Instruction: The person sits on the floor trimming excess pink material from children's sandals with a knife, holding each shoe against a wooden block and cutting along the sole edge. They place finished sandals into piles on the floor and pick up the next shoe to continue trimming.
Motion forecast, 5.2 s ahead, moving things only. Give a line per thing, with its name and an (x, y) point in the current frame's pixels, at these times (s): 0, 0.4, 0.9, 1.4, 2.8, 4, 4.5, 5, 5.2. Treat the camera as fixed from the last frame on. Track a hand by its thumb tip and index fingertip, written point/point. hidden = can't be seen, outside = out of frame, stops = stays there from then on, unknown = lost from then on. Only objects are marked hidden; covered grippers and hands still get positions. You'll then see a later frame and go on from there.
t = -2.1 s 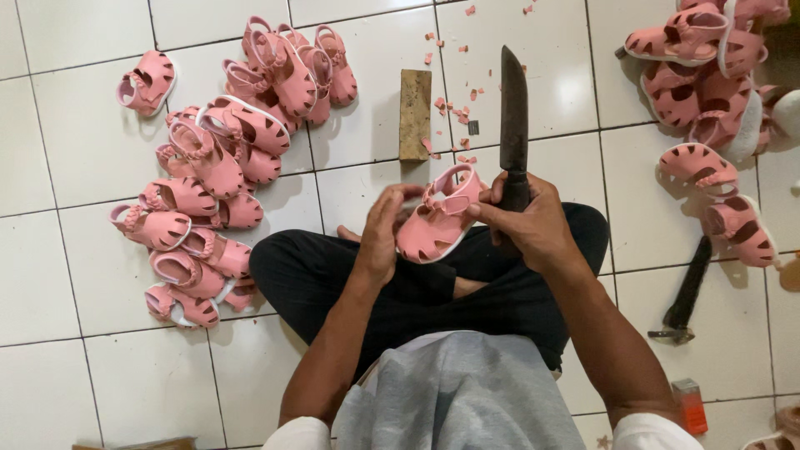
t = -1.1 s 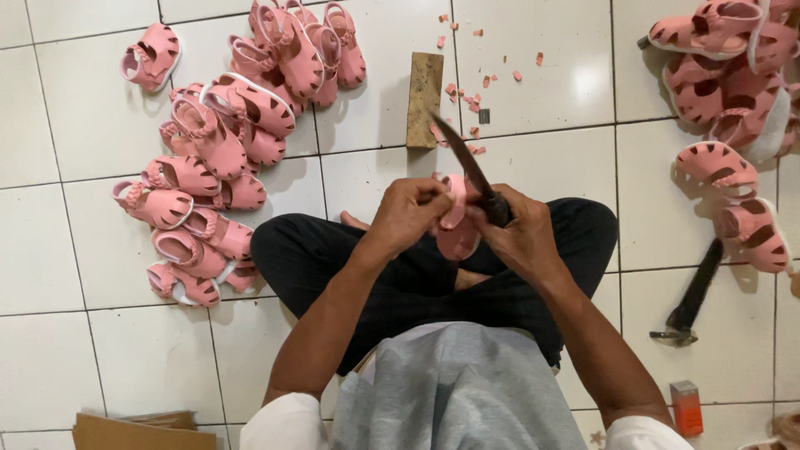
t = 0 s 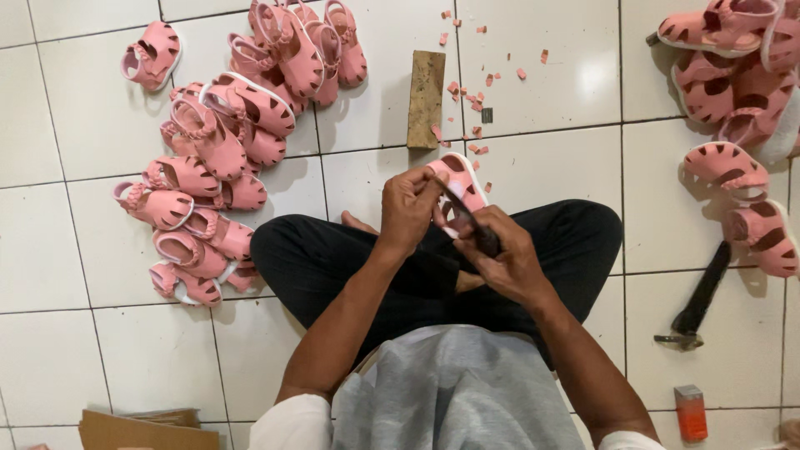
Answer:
large knife with black handle: (462, 210) (519, 168) (519, 165) (529, 192) (501, 171) (547, 131) (531, 124) (529, 139) (482, 177)
pink child's sandal: (458, 194) (459, 187) (465, 192) (466, 194) (475, 193) (471, 184) (471, 183) (472, 183) (463, 191)
left hand: (446, 172)/(447, 194) (456, 185)/(450, 206) (462, 191)/(454, 209) (460, 187)/(453, 206) (470, 204)/(463, 213) (466, 210)/(461, 197) (472, 202)/(462, 198) (469, 201)/(463, 199) (458, 201)/(454, 201)
right hand: (458, 244)/(466, 231) (478, 215)/(490, 207) (477, 214)/(498, 213) (481, 231)/(508, 233) (480, 219)/(503, 212) (492, 183)/(515, 184) (485, 184)/(508, 185) (493, 175)/(512, 174) (474, 207)/(483, 168)

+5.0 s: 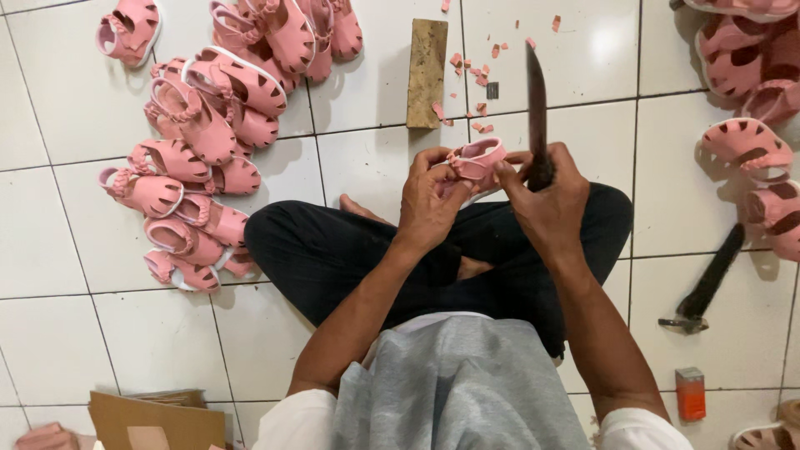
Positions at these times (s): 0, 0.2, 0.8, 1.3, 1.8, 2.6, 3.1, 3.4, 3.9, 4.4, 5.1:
large knife with black handle: (538, 119) (486, 160) (495, 105) (481, 120) (477, 128) (463, 136) (461, 133) (456, 131) stops
pink child's sandal: (475, 166) (465, 174) (433, 197) (440, 152) (433, 137) stops
left hand: (472, 185)/(466, 182) (460, 185)/(456, 185) (422, 188)/(426, 190) (424, 119)/(420, 119) (433, 112)/(401, 122) (422, 124)/(402, 115) stops
right hand: (498, 157)/(519, 157) (477, 193)/(487, 150) (476, 144)/(487, 151) (454, 150)/(468, 158) (484, 150)/(491, 153) (478, 149)/(491, 146) (478, 149)/(493, 142) (475, 147)/(489, 138) (475, 149)/(489, 139) (469, 148)/(482, 134) (469, 146)/(482, 133)

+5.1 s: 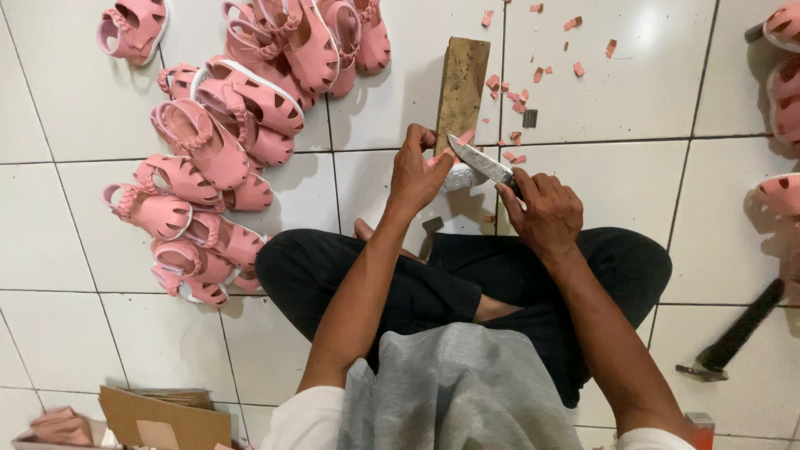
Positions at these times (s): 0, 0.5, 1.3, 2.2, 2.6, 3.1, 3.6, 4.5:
large knife with black handle: (484, 164) (484, 162) (468, 144) (530, 160) (509, 164) (713, 172) outside (675, 145)
pink child's sandal: (459, 174) (460, 173) (458, 173) (457, 189) (432, 204) (263, 74) (254, 67) (254, 67)
pink child's sandal: (780, 196) (780, 196) (780, 196) (780, 196) (780, 196) (780, 196) (796, 204) (517, 223)
left hand: (449, 152)/(429, 140) (449, 152)/(428, 140) (453, 150)/(429, 141) (447, 199)/(438, 182) (435, 232)/(417, 189) (294, 102)/(248, 58) (310, 161)/(270, 130) (509, 268)/(501, 204)
right hand: (500, 185)/(515, 171) (498, 184)/(514, 168) (482, 168)/(498, 155) (523, 189)/(509, 194) (492, 208)/(492, 196) (662, 207)/(670, 205) outside (613, 214)/(620, 219)

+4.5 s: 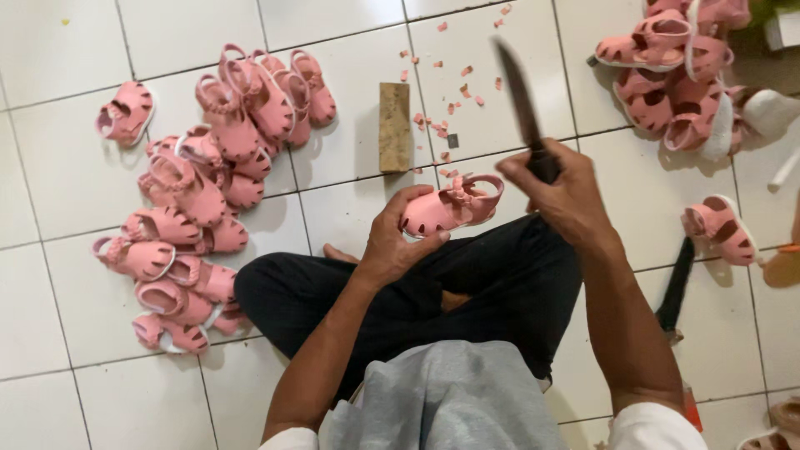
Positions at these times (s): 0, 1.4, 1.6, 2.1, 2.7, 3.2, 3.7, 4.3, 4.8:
large knife with black handle: (525, 112) (484, 172) (478, 175) (505, 162) (500, 166) (498, 163) (452, 174) (421, 133) (421, 135)
pink child's sandal: (450, 207) (435, 247) (436, 247) (453, 215) (456, 212) (454, 208) (421, 235) (384, 157) (377, 162)
left hand: (445, 235)/(430, 188) (415, 232)/(417, 197) (417, 233)/(422, 198) (442, 248)/(431, 220) (447, 232)/(440, 227) (444, 225)/(438, 222) (408, 219)/(406, 220) (387, 161)/(388, 160) (375, 162)/(373, 165)
right hand: (503, 170)/(511, 175) (462, 228)/(454, 219) (456, 232)/(454, 231) (465, 216)/(467, 227) (461, 215)/(462, 225) (456, 210)/(458, 217) (436, 205)/(439, 218) (403, 163)/(413, 158) (404, 167)/(412, 160)

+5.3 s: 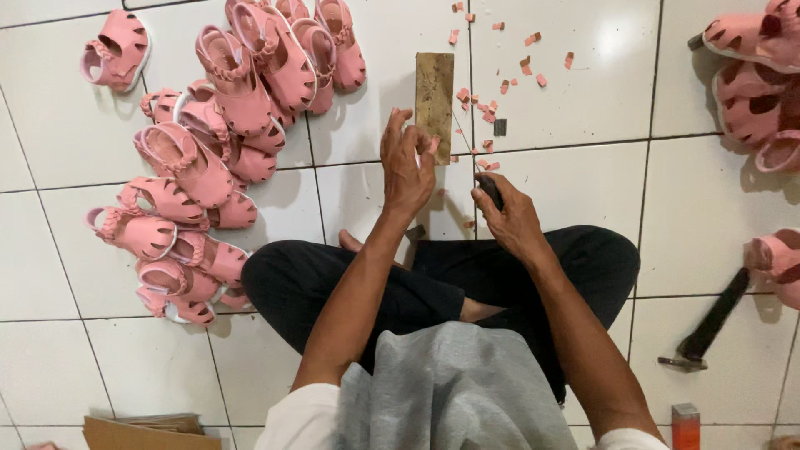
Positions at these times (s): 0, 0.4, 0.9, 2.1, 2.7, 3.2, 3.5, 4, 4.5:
pink child's sandal: (420, 150) (415, 160) (416, 163) stops
left hand: (435, 144)/(423, 144) (434, 142)/(410, 121) (435, 144)/(411, 123) (432, 159)/(409, 120) (433, 161)/(409, 119) stops
right hand: (477, 192)/(479, 182) (488, 193)/(484, 198) (487, 191)/(489, 191) (480, 198)/(496, 181) (479, 195)/(493, 177) (476, 189)/(488, 168) (484, 191)/(499, 170) (482, 193)/(494, 174) (478, 187)/(492, 165)

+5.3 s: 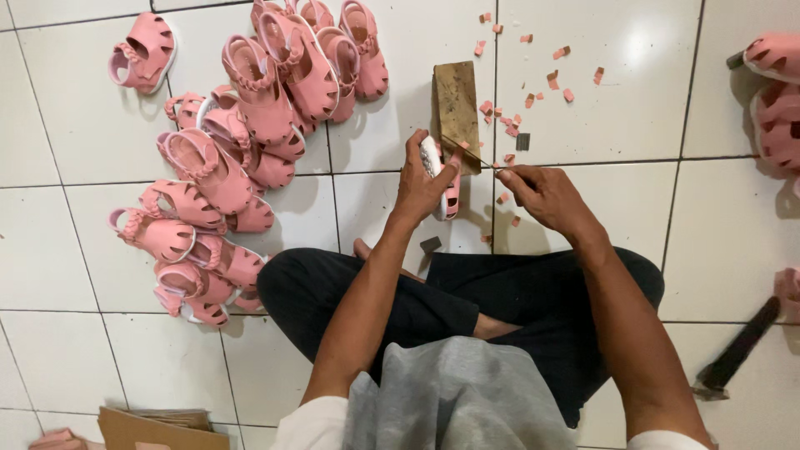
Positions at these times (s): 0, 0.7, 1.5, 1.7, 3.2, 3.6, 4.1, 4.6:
large knife with black handle: (485, 162) (504, 178) (496, 228) (449, 364) (759, 84) (581, 120) (581, 119) (573, 123)
pink child's sandal: (441, 172) (439, 173) (218, 87) (162, 61) (196, 62) stops
pink child's sandal: (774, 56) (774, 56) (774, 56) (774, 56) (738, 94) (518, 139) stops
left hand: (456, 162)/(424, 130) (458, 159)/(416, 131) (228, 131)/(166, 107) (308, 258)/(308, 255) (532, 310)/(542, 302) (467, 328)/(485, 318) (415, 381)/(442, 385) (474, 170)/(430, 123)
right hand: (502, 174)/(502, 175) (525, 198)/(528, 195) (487, 277)/(488, 282) (468, 429)/(472, 401) (681, 140)/(709, 147) (544, 156)/(563, 159) (544, 156)/(567, 159) (516, 149)/(535, 161)

